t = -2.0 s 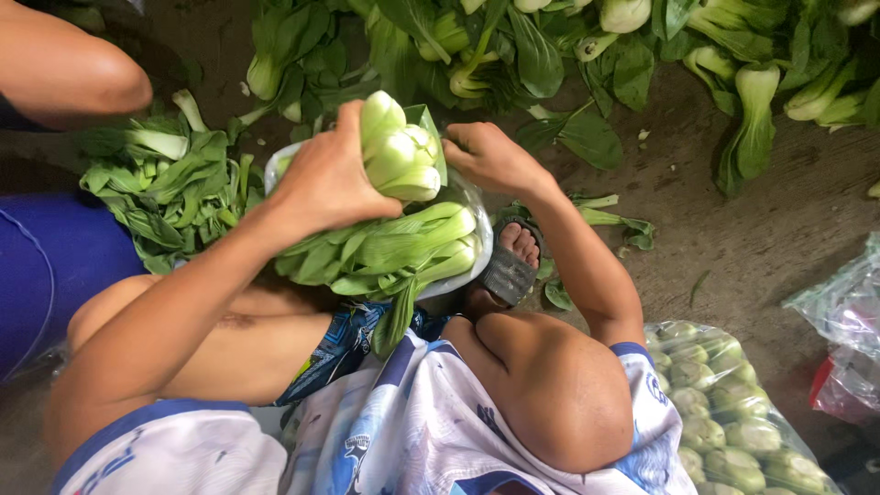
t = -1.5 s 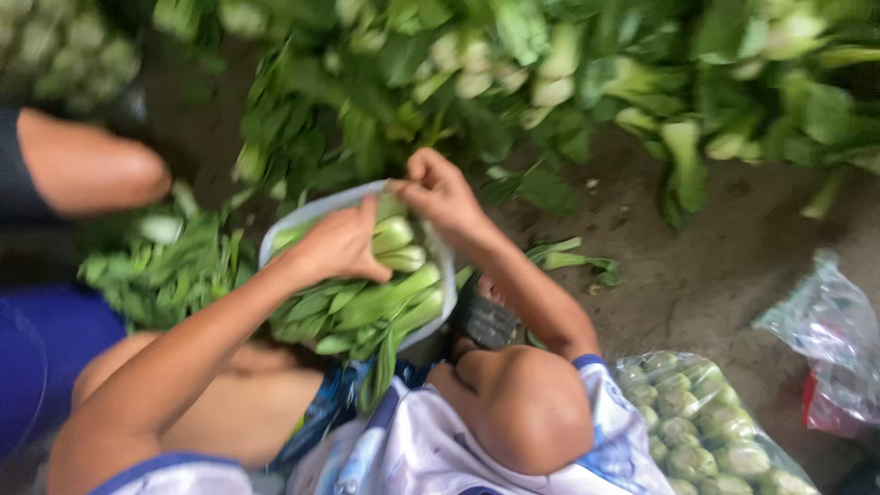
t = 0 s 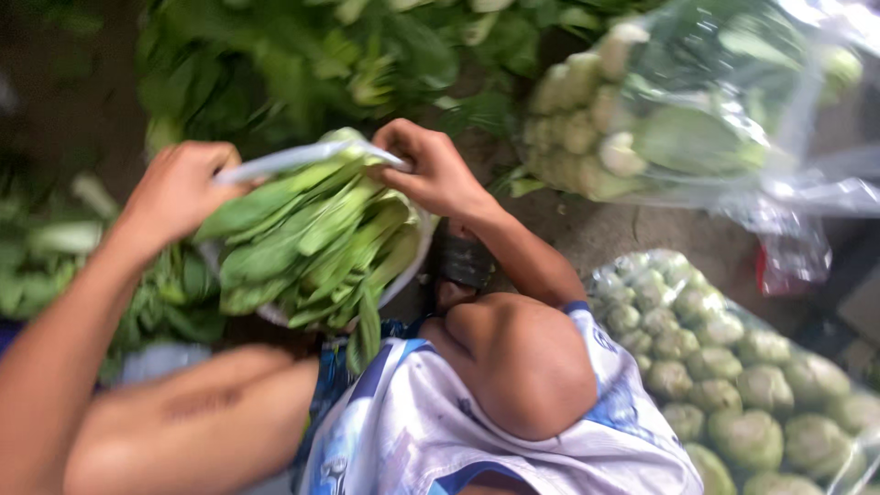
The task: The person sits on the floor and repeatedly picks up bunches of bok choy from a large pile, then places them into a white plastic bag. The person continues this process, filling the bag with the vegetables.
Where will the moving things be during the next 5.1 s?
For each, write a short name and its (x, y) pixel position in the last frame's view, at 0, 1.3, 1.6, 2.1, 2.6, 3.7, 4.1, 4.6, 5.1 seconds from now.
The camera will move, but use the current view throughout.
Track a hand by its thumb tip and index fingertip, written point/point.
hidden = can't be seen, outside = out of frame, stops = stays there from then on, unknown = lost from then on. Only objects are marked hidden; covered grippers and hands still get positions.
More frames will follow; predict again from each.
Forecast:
white plastic bag of bok choy: (316, 234) (349, 185) (351, 189) (346, 204) (333, 212) (345, 195) (332, 180) stops
large clear bag of bok choy: (687, 113) (687, 113) (687, 113) (687, 113) (699, 134) (708, 183) (680, 144) stops
left hand: (255, 187)/(239, 182) (235, 218)/(215, 208) (316, 278)/(329, 271) (295, 304)/(287, 308) (286, 308)/(279, 298) (281, 269)/(259, 245) (168, 256)/(119, 201) outside outside
right hand: (377, 173)/(379, 154) (486, 163)/(483, 146) (452, 220)/(463, 209) (467, 221)/(486, 213) (812, 195)/(796, 223) outside (541, 84)/(589, 19) outside outside

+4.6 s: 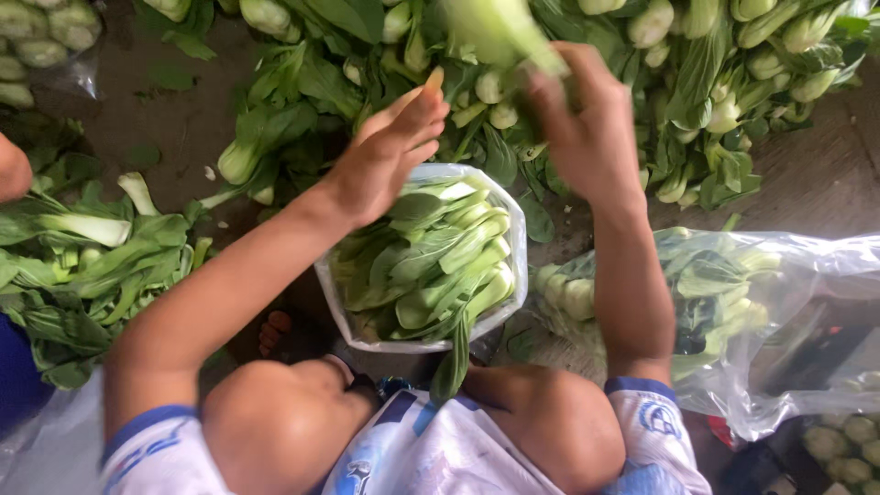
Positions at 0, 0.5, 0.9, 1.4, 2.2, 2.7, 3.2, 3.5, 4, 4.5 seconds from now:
bunch of bok choy: (498, 30) (333, 96) (361, 106) (290, 123) (297, 113) (397, 137) (447, 124) (453, 129) (536, 143) (588, 280)
left hand: (429, 100)/(442, 80) (393, 102)/(364, 56) (407, 125)/(378, 68) (292, 95)/(307, 61) (309, 151)/(288, 56) (443, 216)/(377, 58) (451, 227)/(406, 79) (459, 234)/(419, 76) (438, 261)/(471, 137) (318, 254)/(290, 229)
right hand: (541, 80)/(541, 64) outside (495, 80)/(550, 26) (771, 75)/(820, 39) (516, 106)/(500, 54) (500, 117)/(557, 16) (476, 223)/(493, 27) (524, 179)/(508, 21) (534, 217)/(557, 127) (523, 305)/(520, 200)

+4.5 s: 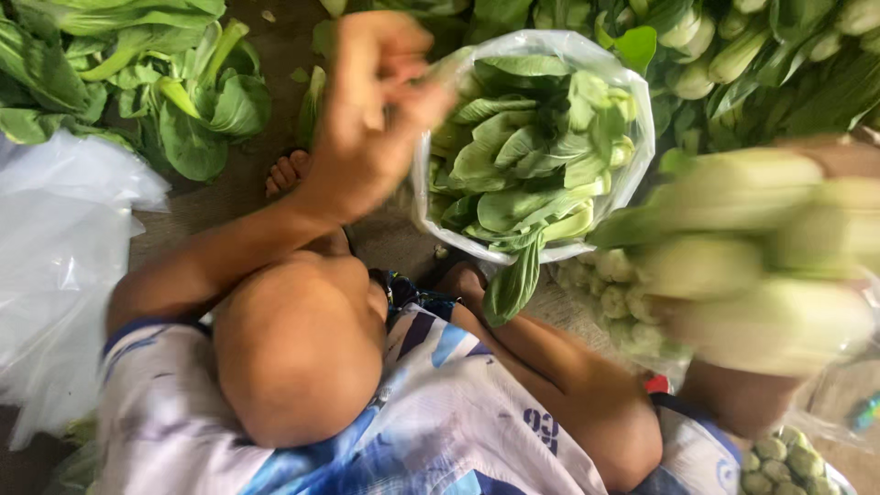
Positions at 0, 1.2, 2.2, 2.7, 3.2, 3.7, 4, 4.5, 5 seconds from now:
white plastic bag of bok choy: (532, 148) (500, 191) (519, 194) (519, 194) (519, 194) (519, 194) (519, 194) (519, 194) (494, 178)
bunch of bok choy: (743, 261) (492, 234) stops
bunch of bok choy: hidden hidden outside outside outside outside outside (738, 53) (602, 116)
left hand: (447, 107)/(418, 60) (386, 233)/(374, 262) (668, 18)/outside (695, 4)/outside outside outside (712, 38)/outside (653, 142)/outside (507, 73)/(482, 64)
right hand: (650, 260)/(733, 145) (534, 225)/(536, 172) outside outside unknown

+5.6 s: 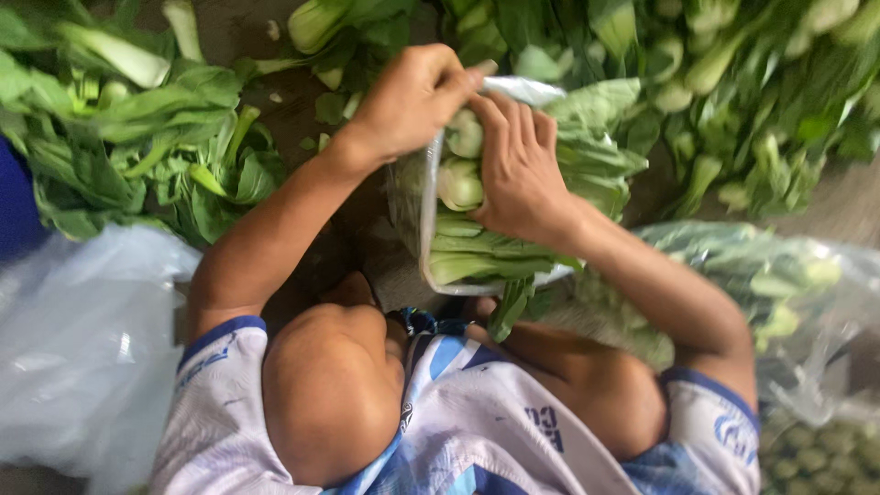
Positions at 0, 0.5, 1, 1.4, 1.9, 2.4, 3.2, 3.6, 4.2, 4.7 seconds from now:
white plastic bag of bok choy: (495, 206) (516, 202) (511, 213) (475, 217) (488, 221) (528, 228) stops
bunch of bok choy: (516, 158) (509, 167) (512, 174) (522, 196) (524, 204) (539, 207) (580, 203) stops
left hand: (487, 74)/(463, 95) (477, 95)/(444, 103) (481, 119)/(448, 100) (531, 211)/(580, 151) (527, 206)/(580, 184) (544, 198)/(580, 164) (591, 94)/(620, 93) (531, 60)/(573, 27) outside outside
right hand: (470, 209)/(477, 93) (435, 226)/(425, 149) (603, 105)/(603, 92) (562, 156)/(553, 132) (574, 164)/(572, 141) (607, 215)/(644, 196) (655, 184)/(677, 179) (659, 121)/(695, 116) (602, 101)/(642, 82) (588, 81)/(648, 54)

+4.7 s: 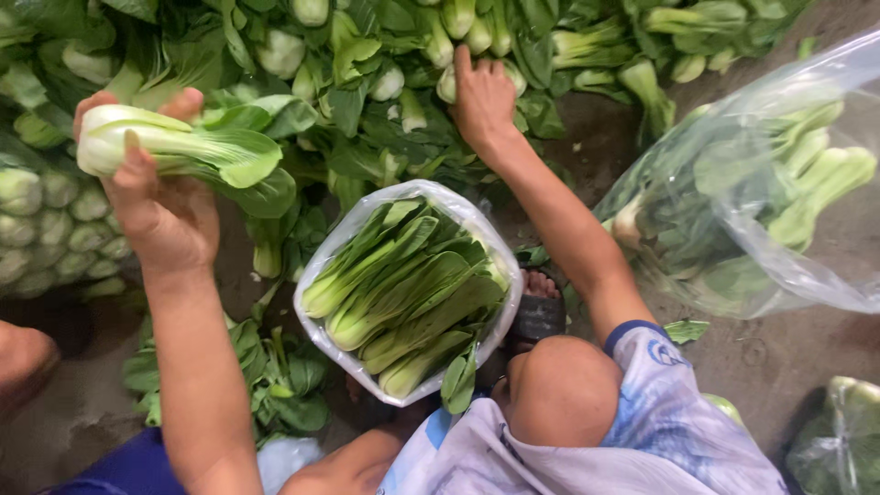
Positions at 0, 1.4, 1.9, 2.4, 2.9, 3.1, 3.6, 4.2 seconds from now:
white plastic bag of bok choy: (408, 292) (408, 292) (408, 292) (408, 292) (408, 292) (408, 292) (417, 279) (419, 277)
bunch of bok choy: (179, 144) (297, 120) (385, 136) (512, 141) (556, 198) (510, 249) (464, 276) (477, 275)
left hand: (153, 153)/(116, 105) (372, 152)/(309, 31) (470, 186)/(372, 31) (572, 229)/(409, 62) (573, 257)/(498, 130) (552, 292)/(492, 172) (469, 312)/(437, 227) (501, 307)/(450, 229)
right hand: (451, 107)/(466, 53) (540, 144)/(610, 91) (499, 214)/(533, 54) (543, 184)/(628, 34) (590, 234)/(615, 102) (557, 252)/(547, 126) (508, 247)/(510, 248) (509, 241)/(521, 229)

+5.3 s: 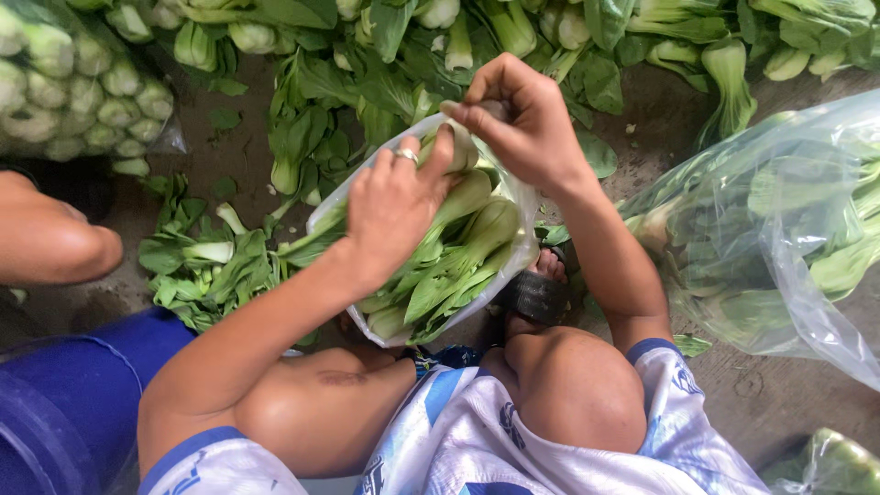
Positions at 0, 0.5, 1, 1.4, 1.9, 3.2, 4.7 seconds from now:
white plastic bag of bok choy: (424, 237) (430, 249) (430, 254) (430, 254) (430, 254) (430, 254) (454, 238)
bunch of bok choy: (447, 234) (446, 241) (428, 240) stops
bunch of bok choy: hidden hidden outside (405, 64) (369, 103) (511, 128) (428, 298)
left hand: (456, 176)/(441, 121) (458, 191)/(439, 142) (434, 105)/(435, 29) (442, 84)/(416, 8) (441, 130)/outside (407, 219)/outside (361, 349)/(349, 344)
right hand: (450, 110)/(474, 103) (444, 133)/(455, 126) outside outside outside (607, 157)/outside (415, 370)/(346, 308)

